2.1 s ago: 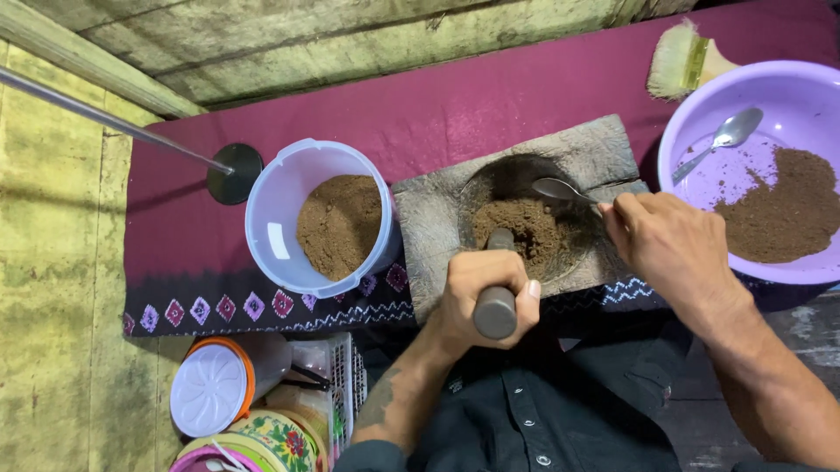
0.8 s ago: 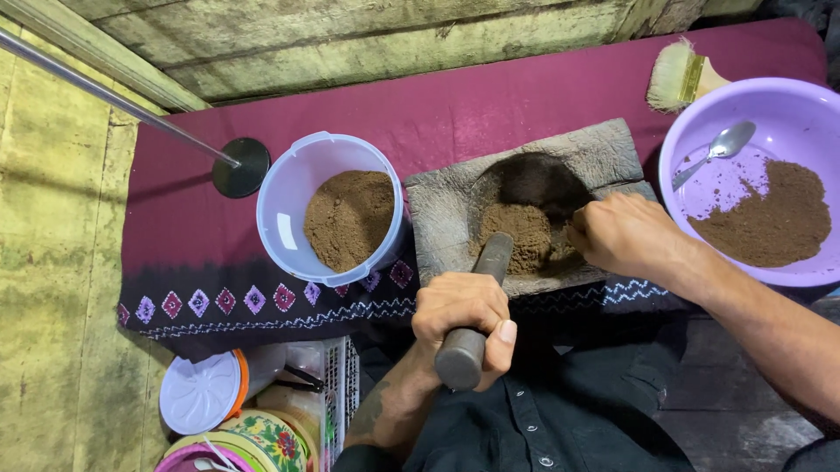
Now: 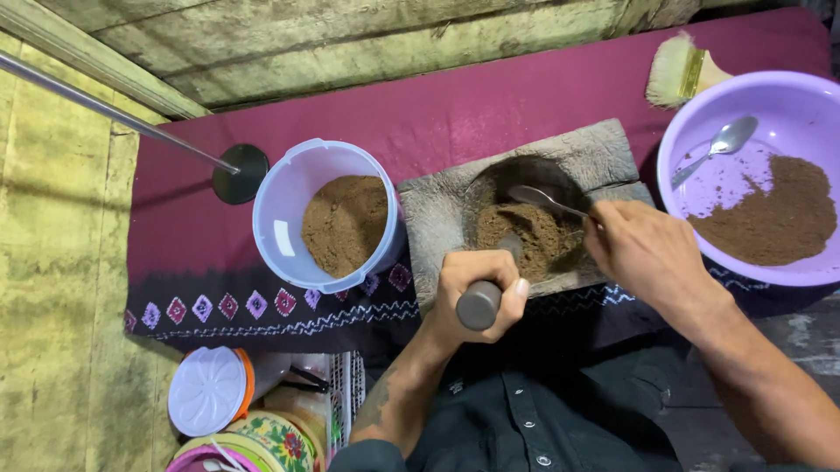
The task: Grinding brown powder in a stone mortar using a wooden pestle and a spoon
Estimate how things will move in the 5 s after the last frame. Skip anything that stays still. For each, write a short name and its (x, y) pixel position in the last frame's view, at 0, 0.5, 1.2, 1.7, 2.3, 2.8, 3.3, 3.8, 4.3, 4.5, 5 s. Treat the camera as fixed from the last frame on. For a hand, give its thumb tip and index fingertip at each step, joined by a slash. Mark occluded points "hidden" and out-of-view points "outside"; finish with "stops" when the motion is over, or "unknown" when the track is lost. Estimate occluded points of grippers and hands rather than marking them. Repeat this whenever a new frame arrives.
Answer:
dark wooden pestle: (493, 275) (492, 297) (493, 300) (639, 263) (611, 277) (680, 297) (676, 299) (681, 300) (699, 298) (688, 311) (672, 313)
small metal spoon: (554, 205) hidden hidden (463, 227) (466, 212) (493, 200) (491, 202) (497, 239) (494, 219) (497, 207) (520, 217)
left hand: (528, 281)/(503, 303) (499, 288)/(497, 262) (459, 289)/(487, 233) (460, 237)/(481, 218) (472, 212)/(471, 204) (477, 208)/(473, 219) (475, 211)/(468, 224) (472, 244)/(472, 256) (473, 239)/(476, 238) (485, 218)/(484, 204) (500, 210)/(492, 226)
right hand: (590, 226)/(606, 225) (516, 234)/(510, 225) (470, 332)/(468, 281) (626, 251)/(633, 272) (600, 272)/(612, 289) (657, 300)/(669, 320) (651, 300)/(666, 322) (654, 295)/(668, 319) (703, 313)/(686, 314) (675, 329)/(674, 330) (658, 328)/(669, 336)

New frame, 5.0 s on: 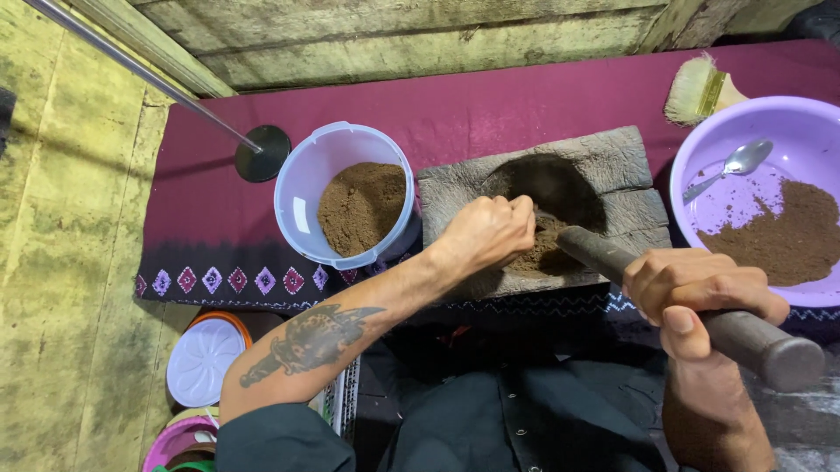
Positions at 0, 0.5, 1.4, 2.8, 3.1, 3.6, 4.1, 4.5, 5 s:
dark wooden pestle: (680, 299) (705, 294) (593, 289) (678, 292) (677, 281) (599, 269) (583, 285) (638, 303) (606, 283)
small metal spoon: (534, 216) (510, 211) (494, 211) (533, 228) (492, 212) (492, 211) stops
left hand: (515, 208)/(506, 224) (492, 215)/(489, 220) (482, 214)/(474, 226) (510, 228)/(511, 231) (474, 221)/(476, 219) (476, 221)/(480, 214) stops
right hand: (666, 310)/(675, 323) (736, 339)/(712, 307) (591, 290)/(606, 322) (679, 313)/(694, 328) (730, 319)/(737, 328) (589, 267)/(612, 303) (584, 302)/(590, 318) (631, 312)/(644, 335) (615, 301)/(626, 317)

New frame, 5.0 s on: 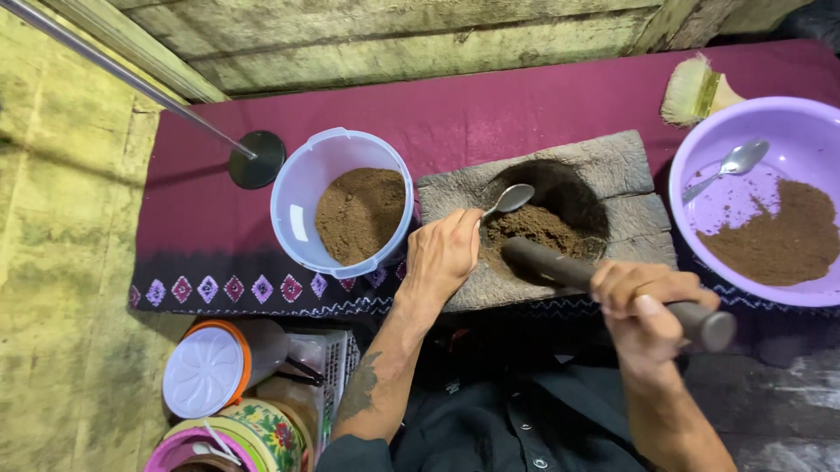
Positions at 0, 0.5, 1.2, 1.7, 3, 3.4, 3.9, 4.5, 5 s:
dark wooden pestle: (614, 288) (714, 319) (702, 312) (703, 298) (684, 281) (617, 276) (701, 302) (679, 274) (604, 283)
small metal spoon: (492, 210) (525, 208) (488, 203) (516, 267) (530, 246) (489, 205) (512, 213) (493, 211) (494, 209)
left hand: (478, 223)/(480, 216) (516, 211)/(504, 209) (482, 219)/(466, 232) (496, 268)/(491, 276) (523, 248)/(503, 256) (465, 210)/(463, 228) (484, 214)/(485, 237) (483, 219)/(483, 216) (485, 218)/(480, 224)
right hand: (624, 307)/(634, 322) (740, 356)/(732, 365) (731, 349)/(721, 357) (748, 334)/(738, 336) (679, 292)/(686, 314) (605, 282)/(622, 304) (691, 318)/(705, 342) (689, 277)/(709, 301) (597, 286)/(613, 318)

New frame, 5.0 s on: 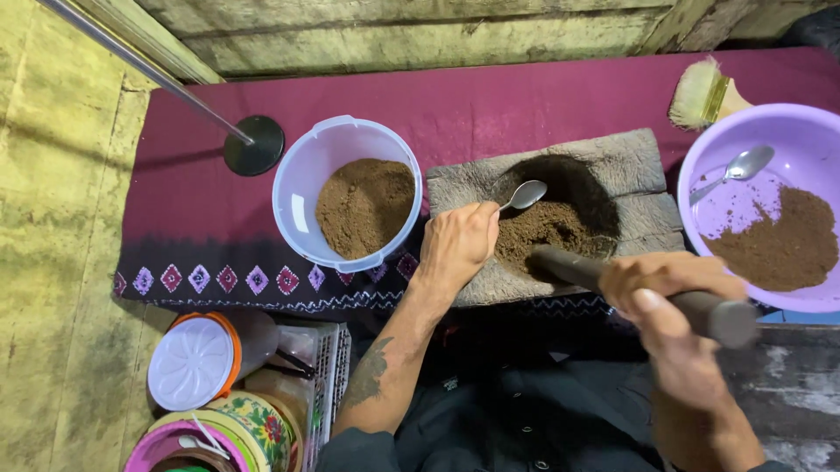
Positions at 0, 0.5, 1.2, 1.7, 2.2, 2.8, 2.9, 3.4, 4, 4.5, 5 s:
dark wooden pestle: (637, 288) (598, 297) (600, 297) (733, 344) (635, 263) (699, 298) (622, 283) (669, 311) (657, 311) (693, 331) (745, 311)
small metal spoon: (505, 206) (507, 207) (497, 202) (537, 221) (508, 209) (507, 206) (508, 209) (506, 206) (492, 209) (547, 223) (514, 206)
left hand: (496, 214)/(490, 221) (496, 219)/(496, 216) (487, 207)/(480, 218) (527, 216)/(520, 220) (492, 222)/(496, 213) (491, 216)/(494, 212) (493, 218)/(494, 213) (491, 217)/(493, 214) (477, 227)/(478, 212) (544, 221)/(527, 228) (497, 221)/(496, 213)
right hand: (631, 292)/(644, 325) (580, 310)/(591, 335) (591, 314)/(601, 330) (736, 381)/(739, 391) (611, 256)/(635, 281) (696, 301)/(700, 327) (605, 278)/(627, 306) (664, 324)/(681, 347) (649, 339)/(656, 351) (696, 363)/(696, 372) (735, 323)/(751, 353)

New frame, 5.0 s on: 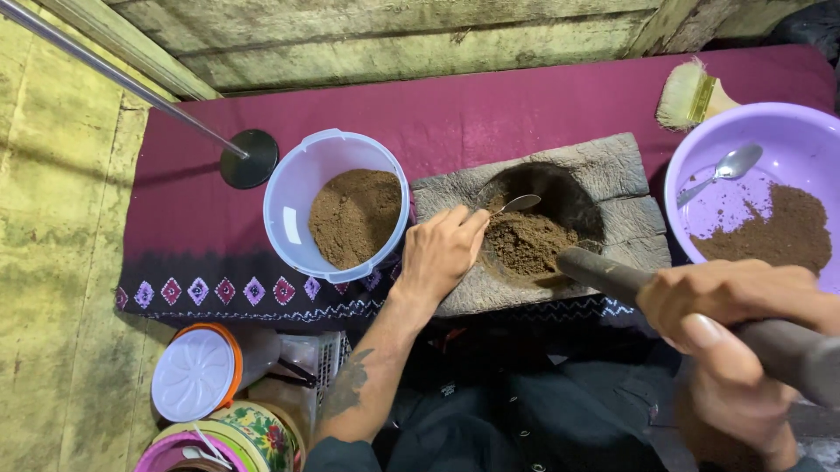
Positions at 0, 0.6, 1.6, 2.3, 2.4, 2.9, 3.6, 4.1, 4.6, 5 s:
dark wooden pestle: (702, 312) (651, 290) (586, 297) (669, 339) (667, 337) (674, 326) (700, 324) (695, 325) (677, 317) (678, 317)
small metal spoon: (499, 211) (498, 212) (498, 212) (510, 224) (507, 222) (498, 249) (521, 235) (483, 201) (505, 214) (506, 217)
left hand: (483, 226)/(482, 219) (486, 220)/(485, 213) (486, 220)/(487, 213) (486, 208)/(486, 231) (490, 201)/(486, 221) (464, 255)/(476, 252) (505, 231)/(494, 255) (468, 207)/(466, 217) (482, 220)/(481, 229) (484, 228)/(486, 257)
right hand: (691, 325)/(711, 353) (648, 289)/(662, 309) (576, 301)/(602, 325) (673, 379)/(682, 385) (665, 374)/(677, 377) (687, 362)/(691, 367) (725, 367)/(718, 370) (699, 355)/(703, 364) (679, 342)/(688, 355) (680, 342)/(689, 359)

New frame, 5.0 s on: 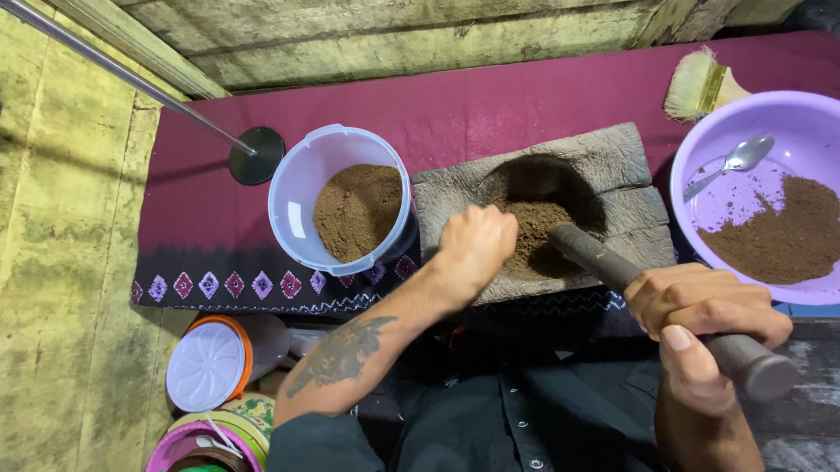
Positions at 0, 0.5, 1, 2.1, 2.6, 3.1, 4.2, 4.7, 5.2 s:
dark wooden pestle: (667, 305) (668, 307) (665, 304) (664, 282) (610, 279) (562, 288) (639, 307) (581, 255) (651, 275)
small metal spoon: (507, 210) (510, 212) (512, 216) (501, 203) (501, 201) (502, 202) (540, 215) (499, 203) (495, 204)
left hand: (484, 221)/(486, 250) (488, 219)/(496, 234) (474, 222)/(483, 241) (490, 212)/(491, 206) (488, 210)/(490, 207) (487, 212)/(495, 209) (527, 211)/(517, 218) (483, 219)/(487, 207) (480, 215)/(485, 204)
right hand: (666, 330)/(678, 347) (671, 328)/(681, 347) (667, 322)/(676, 341) (648, 286)/(658, 304) (595, 278)/(618, 303) (540, 301)/(555, 325) (638, 330)/(653, 348) (565, 248)/(581, 269) (638, 269)/(654, 293)

